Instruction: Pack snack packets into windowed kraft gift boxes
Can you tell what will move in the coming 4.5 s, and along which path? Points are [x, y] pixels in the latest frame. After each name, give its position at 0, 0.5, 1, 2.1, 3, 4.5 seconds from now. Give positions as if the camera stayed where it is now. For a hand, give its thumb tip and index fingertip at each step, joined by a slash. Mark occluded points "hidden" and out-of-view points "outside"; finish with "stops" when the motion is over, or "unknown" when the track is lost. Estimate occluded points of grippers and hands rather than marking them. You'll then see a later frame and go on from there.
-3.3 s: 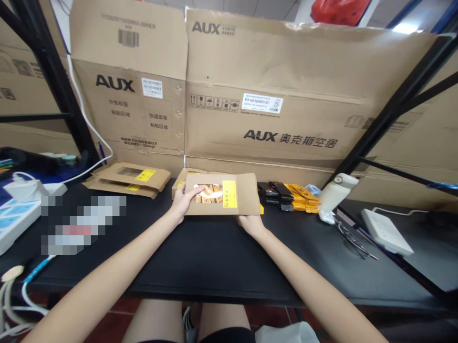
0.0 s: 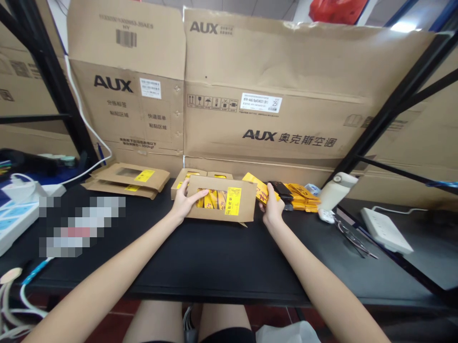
left hand: [207, 191]/[201, 179] [202, 187]/[198, 179] [201, 186]/[197, 179] [200, 185]/[196, 179] [202, 186]/[200, 181] [201, 186]/[206, 187]
right hand: [267, 184]/[266, 193] [251, 188]/[251, 193] [245, 199]/[244, 195] [247, 193]/[245, 191] [234, 213]/[232, 201] unknown

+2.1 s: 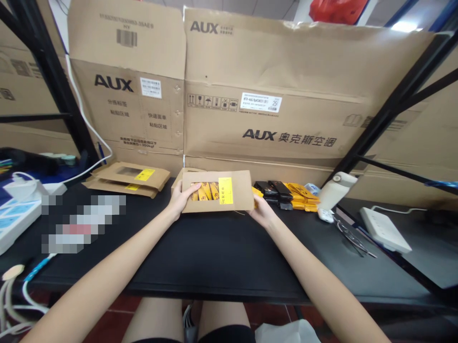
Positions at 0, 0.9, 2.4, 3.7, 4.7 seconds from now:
left hand: [200, 185]/[195, 179] [201, 185]/[200, 181] [201, 186]/[206, 186] stops
right hand: [246, 192]/[244, 190] [233, 212]/[232, 200] unknown

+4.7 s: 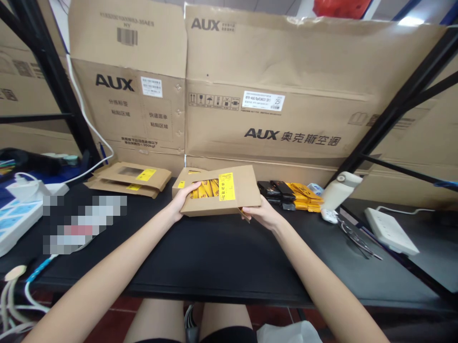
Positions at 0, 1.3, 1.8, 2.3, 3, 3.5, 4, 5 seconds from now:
windowed kraft gift box with yellow label: [220, 190] [223, 202] [225, 203] [226, 202] [225, 200] stops
left hand: [201, 183]/[206, 185] [206, 188]/[208, 186] stops
right hand: [241, 210]/[241, 204] [237, 215]/[235, 196] [244, 199]/[233, 200] unknown

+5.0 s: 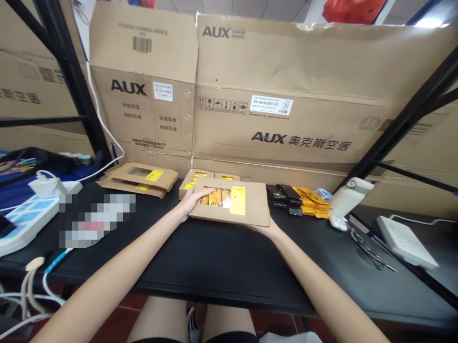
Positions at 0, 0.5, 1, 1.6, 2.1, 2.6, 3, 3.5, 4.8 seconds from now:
windowed kraft gift box with yellow label: [230, 201] [229, 201] [228, 198] [229, 199] [228, 197] [228, 196] [227, 195] [226, 186] [232, 207]
left hand: [214, 189]/[213, 186] [212, 189]/[213, 186] [210, 187]/[211, 184] [211, 187]/[214, 187] [210, 186]/[213, 185] [210, 186]/[212, 184] [210, 186]/[212, 185] [206, 182]/[206, 178] [214, 191]/[219, 191]
right hand: [244, 214]/[241, 198] [244, 219]/[242, 198] [242, 217]/[244, 196] [242, 218]/[244, 201] [241, 214]/[242, 199] [239, 217]/[243, 199] [240, 216]/[244, 198] [249, 198]/[245, 191] [249, 202]/[246, 203]

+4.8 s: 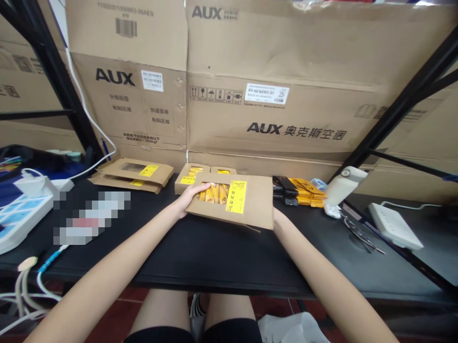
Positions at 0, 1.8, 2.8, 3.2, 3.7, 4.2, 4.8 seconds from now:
windowed kraft gift box with yellow label: [229, 199] [222, 174] [223, 222] [220, 226] [214, 219] [210, 223] [214, 217]
left hand: [210, 184]/[215, 184] [198, 174]/[196, 171] [218, 198]/[222, 189] [219, 197]/[224, 193] [215, 189]/[220, 190] [214, 187]/[220, 195] [214, 185]/[215, 188]
right hand: [245, 193]/[243, 194] [244, 190]/[243, 179] [246, 184]/[238, 192] [253, 181]/[240, 189] [248, 185]/[243, 190] [253, 190]/[239, 189] [241, 195]/[237, 192]

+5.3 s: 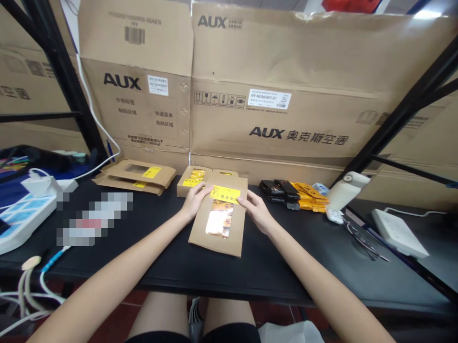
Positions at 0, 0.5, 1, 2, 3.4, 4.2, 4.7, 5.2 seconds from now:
windowed kraft gift box with yellow label: [220, 215] [232, 227] [229, 227] [218, 223] [217, 225] [227, 220] stops
left hand: [213, 186]/[210, 192] [221, 195]/[223, 196] [221, 195]/[224, 193] [216, 189]/[205, 188] [216, 191]/[207, 189] [217, 189]/[214, 188] [220, 196]/[220, 192] [221, 197]/[220, 192]
right hand: [238, 198]/[234, 189] [241, 194]/[235, 194] [240, 194]/[241, 186] [239, 195]/[236, 198] [238, 195]/[234, 199] [242, 194]/[238, 193] [241, 194]/[234, 194] [241, 194]/[233, 194]

